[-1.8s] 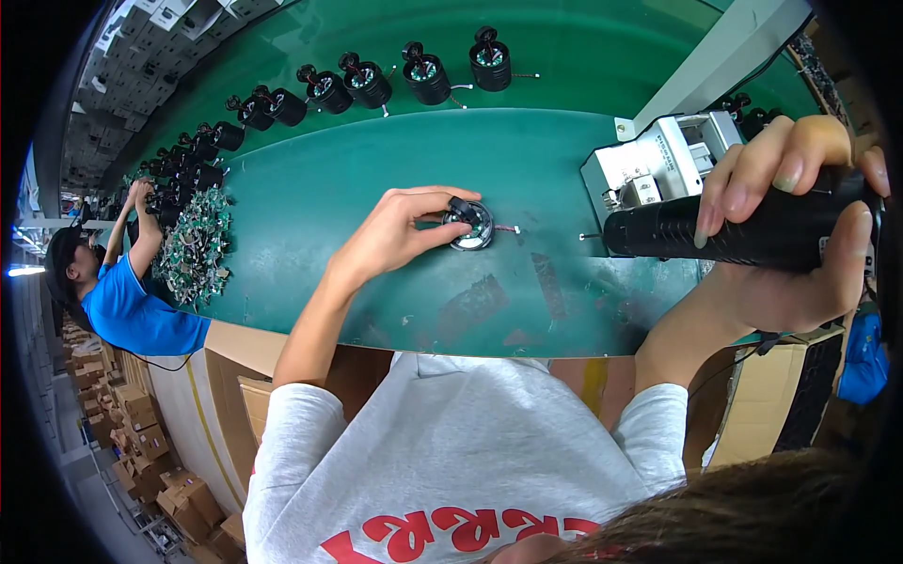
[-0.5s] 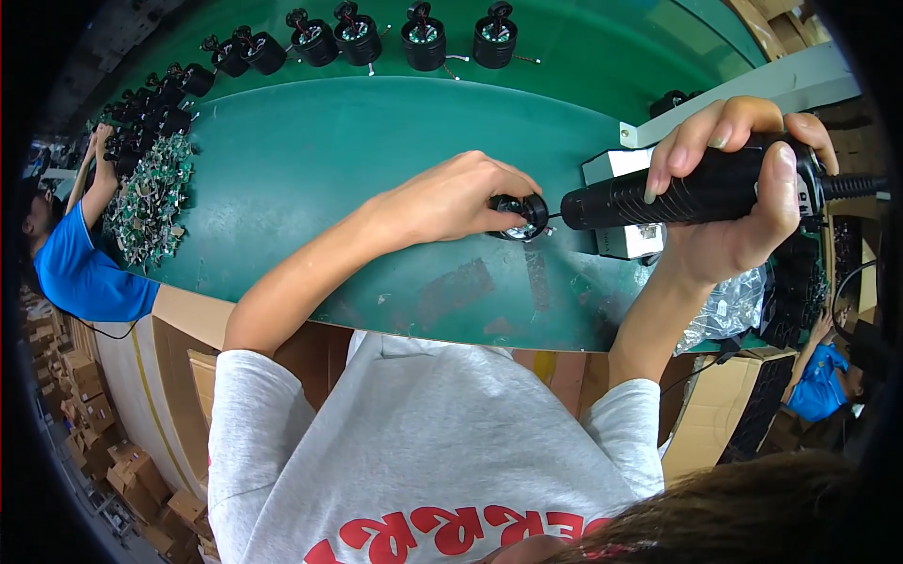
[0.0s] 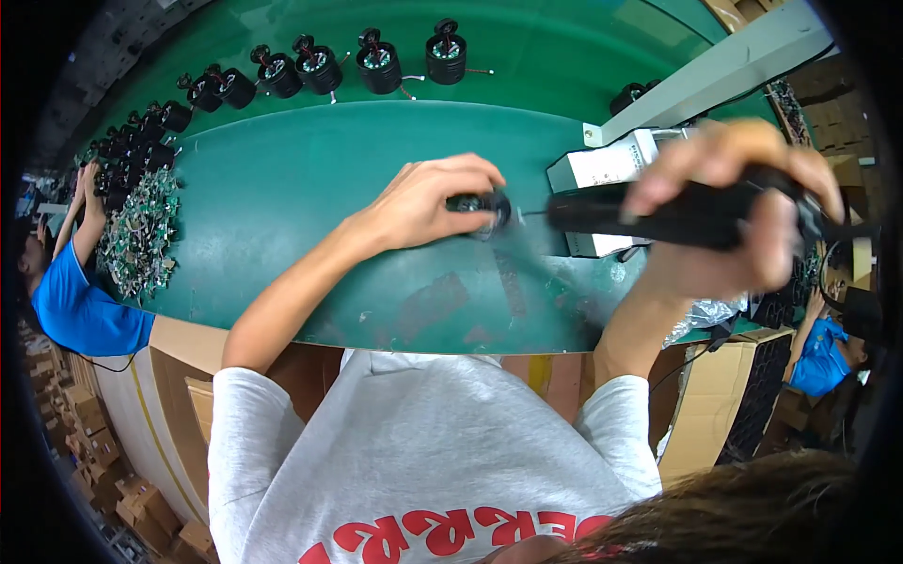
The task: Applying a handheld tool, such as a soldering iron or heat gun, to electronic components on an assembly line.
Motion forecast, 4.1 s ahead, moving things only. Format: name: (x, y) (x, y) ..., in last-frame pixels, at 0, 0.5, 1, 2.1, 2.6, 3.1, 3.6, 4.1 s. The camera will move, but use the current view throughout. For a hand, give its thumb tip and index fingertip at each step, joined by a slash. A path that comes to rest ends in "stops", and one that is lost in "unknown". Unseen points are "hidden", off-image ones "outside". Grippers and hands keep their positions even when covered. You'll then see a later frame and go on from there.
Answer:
black electric screwdriver: (677, 214) (706, 196) (670, 180) (711, 172) (743, 243) (764, 252) (714, 184) (678, 156)
black cylindrical lamp housing: (483, 211) (489, 198) (492, 200) (487, 91) (465, 57) stops
black cylindrical lamp housing: (631, 99) (631, 99) (631, 99) (631, 99) (631, 99) (612, 89) (523, 206) (522, 208)
left hand: (488, 221)/(497, 202) (493, 223)/(489, 190) (500, 222)/(490, 190) (497, 118)/(489, 81) (562, 93)/(566, 52) (603, 114)/(601, 83) (501, 230)/(531, 193) (505, 232)/(537, 197)
right hand: (773, 201)/(801, 159) (806, 175)/(798, 119) (786, 159)/(778, 95) (792, 128)/(781, 84) (852, 264)/(868, 214) (857, 297)/(874, 244) (815, 185)/(815, 131) (761, 119)/(748, 76)

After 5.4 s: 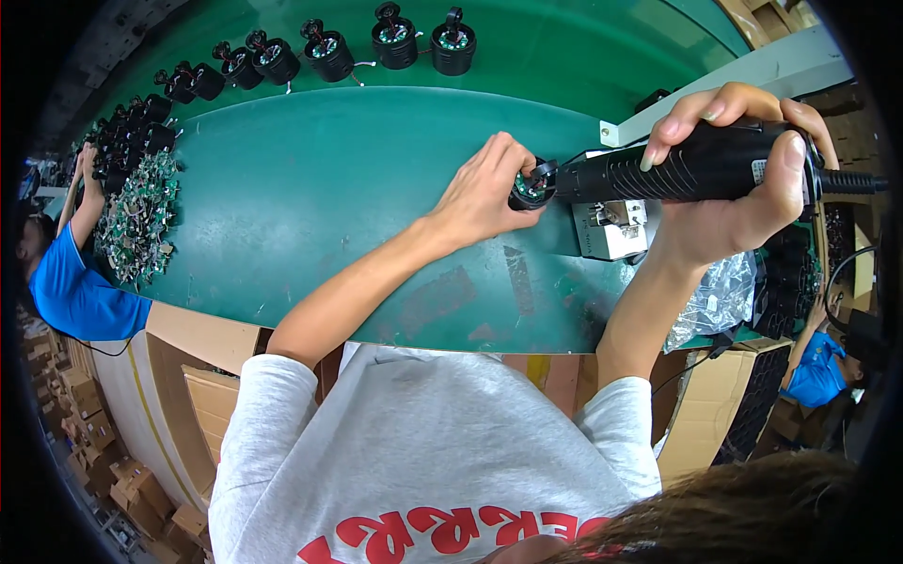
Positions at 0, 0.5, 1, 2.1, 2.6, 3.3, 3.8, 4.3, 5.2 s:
black electric screwdriver: (684, 168) (676, 183) (712, 180) (765, 250) (710, 166) (692, 152) (717, 190) (686, 175) (733, 189)
black cylindrical lamp housing: (531, 186) (530, 185) (507, 47) (484, 51) stops
black cylindrical lamp housing: (652, 102) (652, 102) (652, 102) (554, 137) (535, 205) (535, 203) (536, 192) (534, 194) (528, 69)
left hand: (532, 201)/(528, 169) (530, 200)/(528, 169) (514, 75)/(502, 34) (534, 161)/(541, 118) (515, 226)/(540, 194) (514, 224)/(540, 193) (528, 207)/(530, 173) (534, 205)/(532, 178) (522, 93)/(515, 50)
right hand: (798, 156)/(783, 100) (757, 171)/(754, 113) (810, 155)/(796, 107) (848, 291)/(873, 233) (794, 145)/(788, 101) (764, 117)/(758, 81) (805, 163)/(797, 111) (781, 156)/(776, 101) (807, 152)/(803, 116)

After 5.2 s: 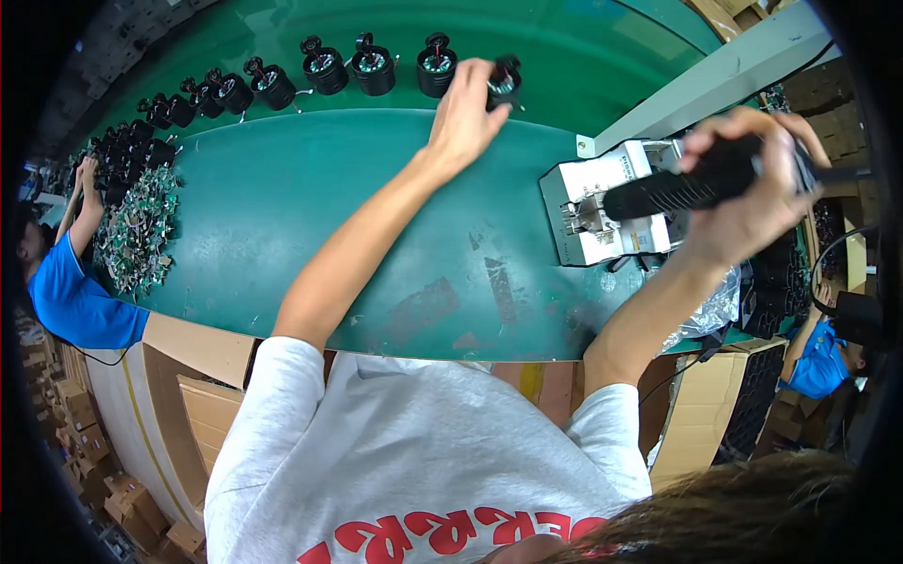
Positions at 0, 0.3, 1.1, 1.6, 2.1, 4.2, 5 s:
black electric screwdriver: (703, 183) (694, 186) (750, 256) (736, 243) (675, 174) (635, 197) (645, 182)
black cylindrical lamp housing: (501, 85) (425, 66) stops
black cylindrical lamp housing: hidden hidden (647, 115) (526, 141) (517, 217) (515, 202) (513, 197)
left hand: (501, 109)/(493, 68) (522, 87)/(511, 41) (638, 138)/(642, 118) (523, 161)/(523, 119) (503, 242)/(533, 209) (522, 217)/(511, 194) (519, 215)/(509, 189)
right hand: (777, 133)/(771, 98) (792, 155)/(772, 102) (841, 306)/(853, 242) (832, 280)/(848, 217) (765, 154)/(749, 99) (736, 202)/(724, 127) (764, 186)/(755, 104)

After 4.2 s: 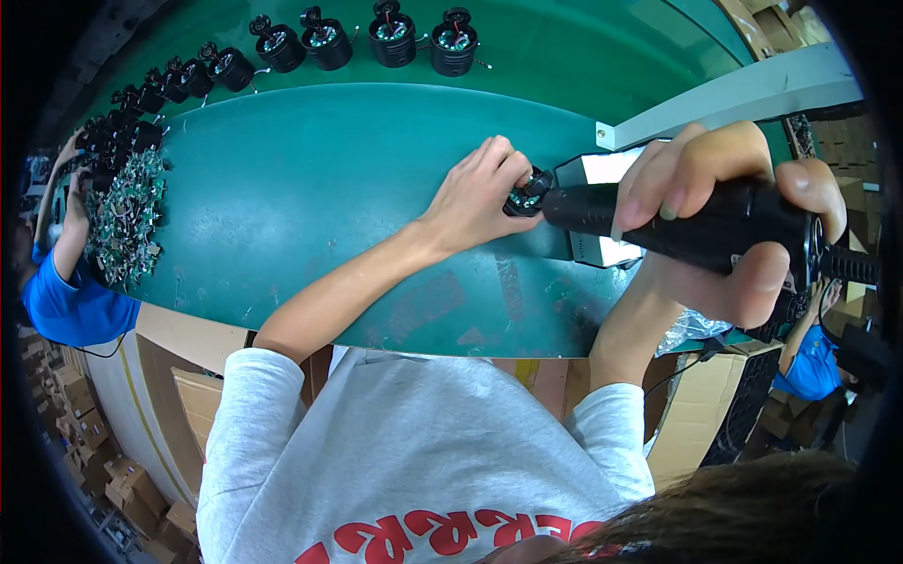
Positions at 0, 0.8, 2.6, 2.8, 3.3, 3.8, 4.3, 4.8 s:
black electric screwdriver: (684, 221) (691, 199) (766, 331) (774, 318) (760, 277) (707, 190) (691, 174) (731, 192)
black cylindrical lamp housing: (526, 193) (523, 187) (483, 49) stops
black cylindrical lamp housing: hidden hidden (657, 110) (658, 111) (531, 171) (516, 209) (514, 207) (506, 188)
left hand: (531, 207)/(520, 182) (528, 204)/(518, 176) (657, 130)/(665, 112) (657, 128)/(661, 109) (518, 184)/(531, 152) (491, 229)/(512, 203) (490, 231)/(507, 203) (507, 214)/(502, 187)
right hand: (792, 245)/(802, 163) (817, 225)/(829, 139) (830, 405)/(859, 346) (838, 391)/(864, 332) (834, 314)/(856, 263) (808, 182)/(796, 120) (804, 184)/(792, 117) (828, 182)/(807, 115)

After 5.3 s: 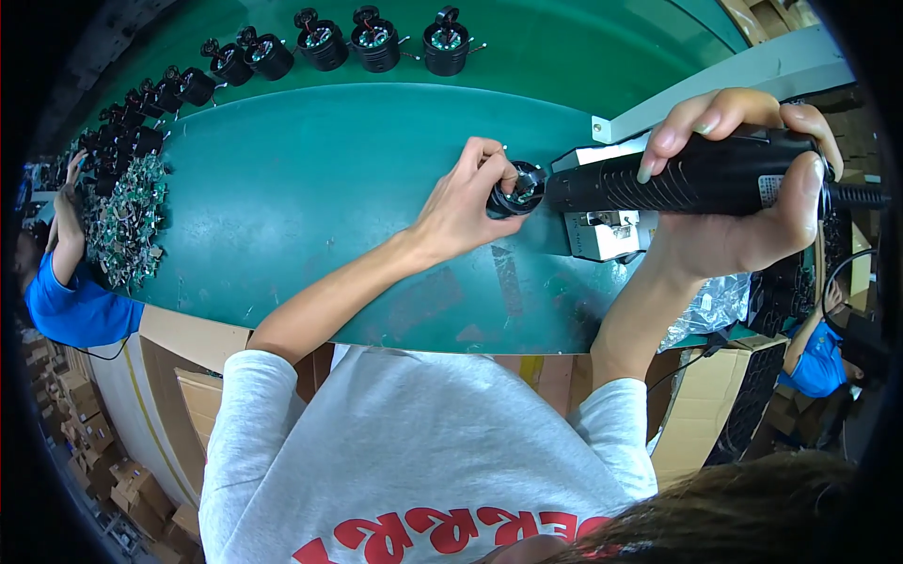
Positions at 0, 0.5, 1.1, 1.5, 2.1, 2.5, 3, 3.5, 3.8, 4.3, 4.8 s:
black electric screwdriver: (684, 176) (667, 201) (724, 190) (749, 257) (738, 275) (760, 313) (773, 301) (746, 218) (730, 209) (707, 182) (703, 181)
black cylindrical lamp housing: (516, 189) (515, 191) (508, 70) (496, 53) (485, 52) stops
black cylindrical lamp housing: hidden hidden hidden hidden hidden (673, 102) (661, 85) (567, 202) (544, 212) stops
left hand: (513, 213)/(504, 186) (515, 213)/(506, 188) (512, 99)/(502, 52) (509, 75)/(491, 24) (609, 96)/(613, 66) (661, 122)/(668, 104) (625, 110)/(629, 85) (502, 213)/(521, 182) (498, 231)/(516, 198) (514, 231)/(535, 194) (512, 230)/(533, 196)
right hand: (813, 189)/(798, 109) (790, 203)/(772, 123) (815, 184)/(802, 122) (836, 299)/(840, 233) (843, 314)/(849, 250) (842, 389)/(859, 325) (848, 371)/(865, 311) (841, 259)/(843, 199) (829, 231)/(825, 173) (811, 175)/(790, 117) (784, 164)/(757, 99)

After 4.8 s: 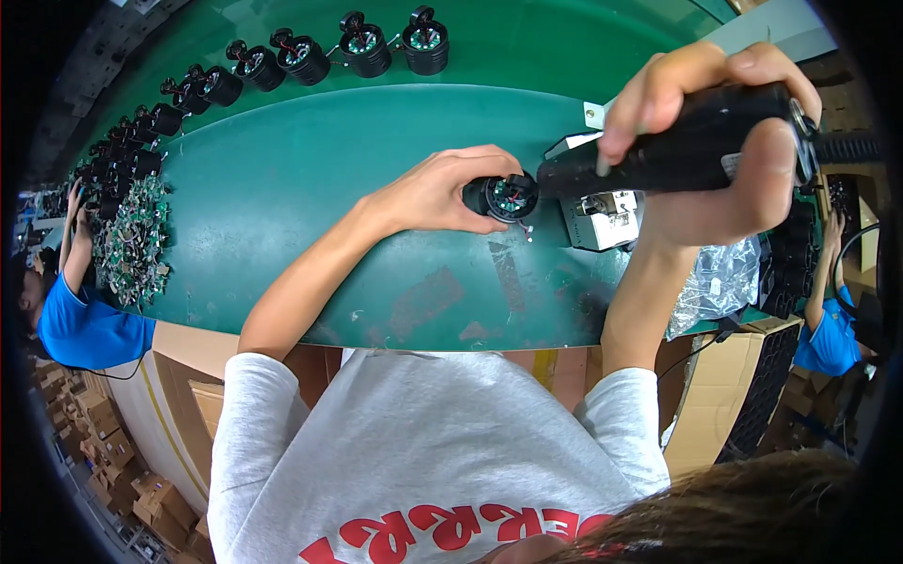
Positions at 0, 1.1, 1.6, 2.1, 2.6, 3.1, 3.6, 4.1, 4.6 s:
black electric screwdriver: (670, 149) (668, 146) (659, 150) (646, 149) (676, 150) (722, 147) (700, 110) (825, 197) (797, 160)
black cylindrical lamp housing: (504, 196) (511, 181) (511, 180) (510, 178) (510, 167) (449, 49) (440, 47) stops
left hand: (496, 221)/(515, 184) (518, 202)/(502, 169) (518, 200)/(504, 166) (516, 199)/(503, 166) (517, 185)/(507, 146) (465, 62)/(438, 19) (598, 74)/(596, 28) (673, 99)/(668, 76) (624, 75)/(622, 41)
right hand: (772, 120)/(723, 40) (814, 150)/(767, 62) (813, 160)/(763, 63) (803, 167)/(750, 59) (819, 164)/(776, 72) (770, 92)/(769, 66) (644, 61)/(685, 20) (860, 188)/(847, 145) (805, 167)/(790, 106)

